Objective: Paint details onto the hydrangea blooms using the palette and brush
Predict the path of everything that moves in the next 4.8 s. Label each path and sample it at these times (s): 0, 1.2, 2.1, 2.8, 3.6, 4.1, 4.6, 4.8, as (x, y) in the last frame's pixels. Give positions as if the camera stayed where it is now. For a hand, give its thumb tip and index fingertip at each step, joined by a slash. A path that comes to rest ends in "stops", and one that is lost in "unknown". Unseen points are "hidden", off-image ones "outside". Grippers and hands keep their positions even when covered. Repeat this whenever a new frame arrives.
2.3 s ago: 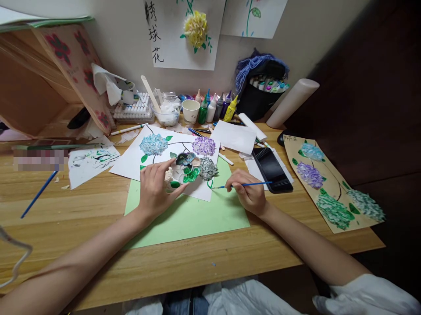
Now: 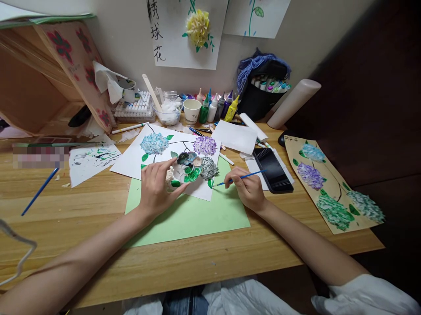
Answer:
thin blue paintbrush: (238, 179) (238, 176) (250, 176) (247, 189) (239, 180) stops
right hand: (233, 175)/(226, 186) (234, 172)/(227, 182) (246, 172)/(232, 181) (238, 188)/(223, 186) (234, 179)/(227, 186) (232, 175)/(226, 185) stops

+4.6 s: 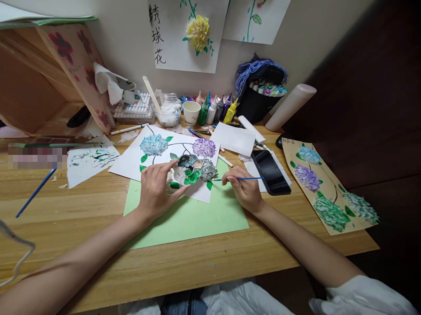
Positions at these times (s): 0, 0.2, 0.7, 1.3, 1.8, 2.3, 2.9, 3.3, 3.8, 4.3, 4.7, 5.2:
thin blue paintbrush: (237, 179) (238, 179) (237, 179) (243, 178) (238, 178) (238, 178) (238, 179) (239, 176) (239, 174) (244, 174) (239, 178) (254, 179)
right hand: (230, 178)/(223, 185) (230, 178)/(223, 186) (229, 177)/(223, 187) (238, 175)/(229, 185) (230, 175)/(224, 183) (232, 176)/(226, 185) (232, 177)/(226, 189) (234, 172)/(227, 183) (235, 171)/(227, 182) (239, 171)/(230, 179) (235, 175)/(227, 185) (249, 178)/(232, 179)

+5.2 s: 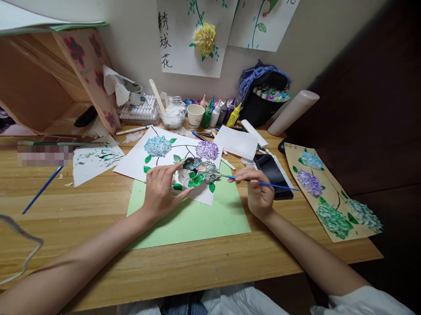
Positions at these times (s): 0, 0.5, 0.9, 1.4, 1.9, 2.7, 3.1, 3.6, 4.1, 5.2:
flower-shaped paint palette: (191, 174) (190, 174) (190, 173) (185, 171) (186, 172) (197, 186) (197, 185) (197, 185) (195, 182) (195, 182)
thin blue paintbrush: (258, 183) (243, 193) (259, 182) (255, 180) (237, 188) (228, 139) (223, 143) stops
left hand: (191, 185)/(183, 164) (190, 185)/(183, 165) (190, 185)/(182, 164) (186, 182)/(176, 162) (188, 183)/(176, 163) (193, 199)/(189, 175) (193, 199)/(189, 174) (193, 197)/(188, 174) (191, 195)/(184, 173) (191, 194)/(184, 171)
right hand: (253, 182)/(236, 182) (234, 193)/(219, 193) (254, 178)/(243, 176) (249, 177)/(241, 177) (230, 188)/(222, 188) (217, 142)/(215, 149) (213, 146)/(211, 152) stops

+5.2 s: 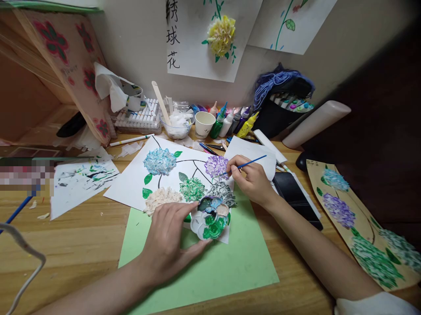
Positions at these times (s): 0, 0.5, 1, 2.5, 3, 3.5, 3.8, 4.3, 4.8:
flower-shaped paint palette: (210, 219) (210, 219) (209, 218) (199, 205) stops
thin blue paintbrush: (244, 165) (246, 164) (243, 165) (260, 168) (239, 170) (240, 166) (237, 167) (241, 163) (239, 162)
left hand: (205, 234)/(197, 205) (204, 234)/(196, 206) (205, 234)/(197, 205) (196, 219)/(184, 195) (196, 219)/(184, 195) (197, 219)/(185, 194) (197, 219)/(185, 195) (195, 219)/(185, 195) (193, 219)/(184, 196)
right hand: (232, 166)/(229, 174) (234, 165)/(231, 174) (232, 166)/(230, 175) (243, 166)/(235, 179) (229, 169)/(224, 180) (230, 165)/(227, 178) (229, 165)/(226, 178) (231, 163)/(226, 174) (231, 160)/(227, 172)

